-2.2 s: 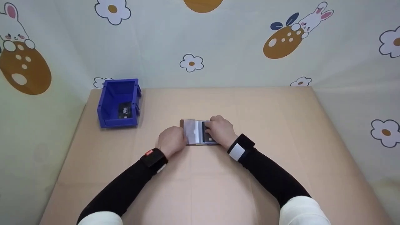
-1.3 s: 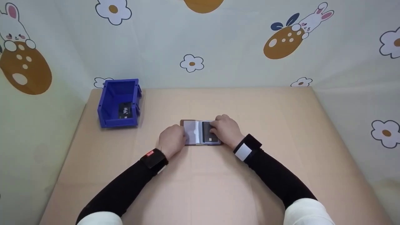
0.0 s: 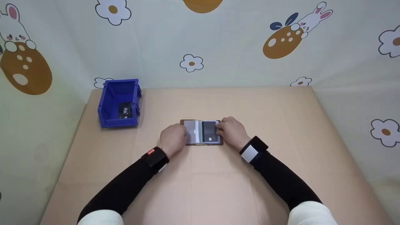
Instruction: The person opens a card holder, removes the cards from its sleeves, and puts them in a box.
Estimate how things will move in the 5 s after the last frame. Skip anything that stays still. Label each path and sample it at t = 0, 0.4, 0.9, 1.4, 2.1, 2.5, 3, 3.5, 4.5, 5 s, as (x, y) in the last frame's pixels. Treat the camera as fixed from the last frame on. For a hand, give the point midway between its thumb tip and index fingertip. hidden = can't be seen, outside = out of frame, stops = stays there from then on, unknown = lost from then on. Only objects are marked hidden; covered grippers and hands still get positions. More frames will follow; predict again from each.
black card with stripe: (209, 132) (209, 132) (209, 132) (209, 132) (209, 132) (209, 132) (204, 131) (203, 131) (195, 124) (188, 114)
left hand: (181, 139) (190, 136) (196, 138) (197, 138) (198, 138) (198, 138) (191, 137) (192, 137) (183, 131) (177, 121)

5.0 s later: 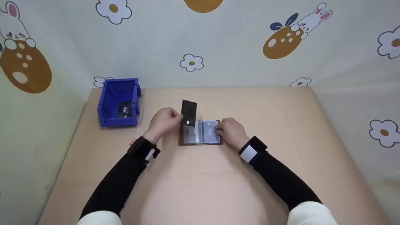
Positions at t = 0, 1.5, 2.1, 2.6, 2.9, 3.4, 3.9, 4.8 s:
black card with stripe: (188, 113) (118, 99) (125, 109) stops
left hand: (177, 120) (107, 106) (106, 108) (117, 104) (135, 106) (157, 113) (174, 127) (180, 139)

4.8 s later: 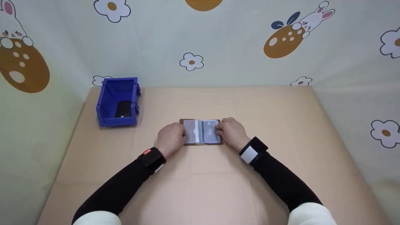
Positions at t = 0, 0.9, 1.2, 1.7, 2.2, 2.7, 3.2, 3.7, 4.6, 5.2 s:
left hand: (180, 139) (180, 139) (180, 140) (180, 140) (180, 140) (180, 140) (180, 141) (191, 139) (197, 141) (197, 139)
right hand: (214, 132) (213, 132) (212, 133) (208, 133) (206, 134) stops

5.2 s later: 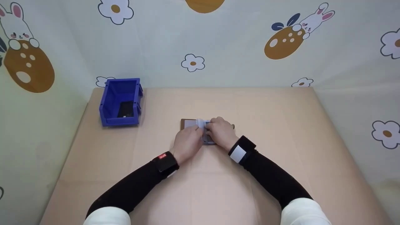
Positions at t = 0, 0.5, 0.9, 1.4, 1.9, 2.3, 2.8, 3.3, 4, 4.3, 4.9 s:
left hand: (198, 139) (196, 139) (190, 139) (184, 141) (181, 142) stops
right hand: (204, 134) (205, 133) (205, 134) (204, 134) (204, 134) (204, 134) (204, 134) (204, 134) (213, 129) stops

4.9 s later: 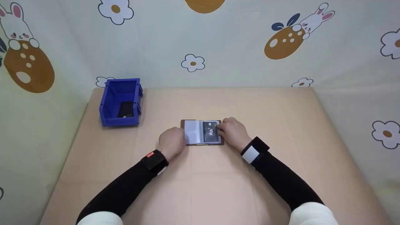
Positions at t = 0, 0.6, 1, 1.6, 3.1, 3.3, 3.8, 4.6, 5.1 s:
black VIP card: (211, 132) (211, 132) (211, 132) (211, 132) (210, 132) (210, 132) (204, 131) (193, 125) (166, 104)
left hand: (179, 142) (182, 137) (193, 134) (198, 137) (199, 139) (199, 139) (192, 138) (179, 133) (154, 115)

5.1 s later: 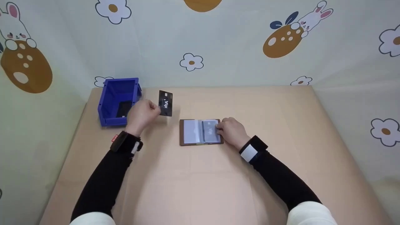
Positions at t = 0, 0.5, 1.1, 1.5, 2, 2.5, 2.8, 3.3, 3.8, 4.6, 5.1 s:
black VIP card: (165, 103) (141, 94) (118, 95) (122, 100) (125, 108) stops
left hand: (152, 114) (127, 106) (106, 106) (110, 109) (110, 111) (115, 110) (126, 111) (150, 117) (171, 128) (181, 138) (180, 137)

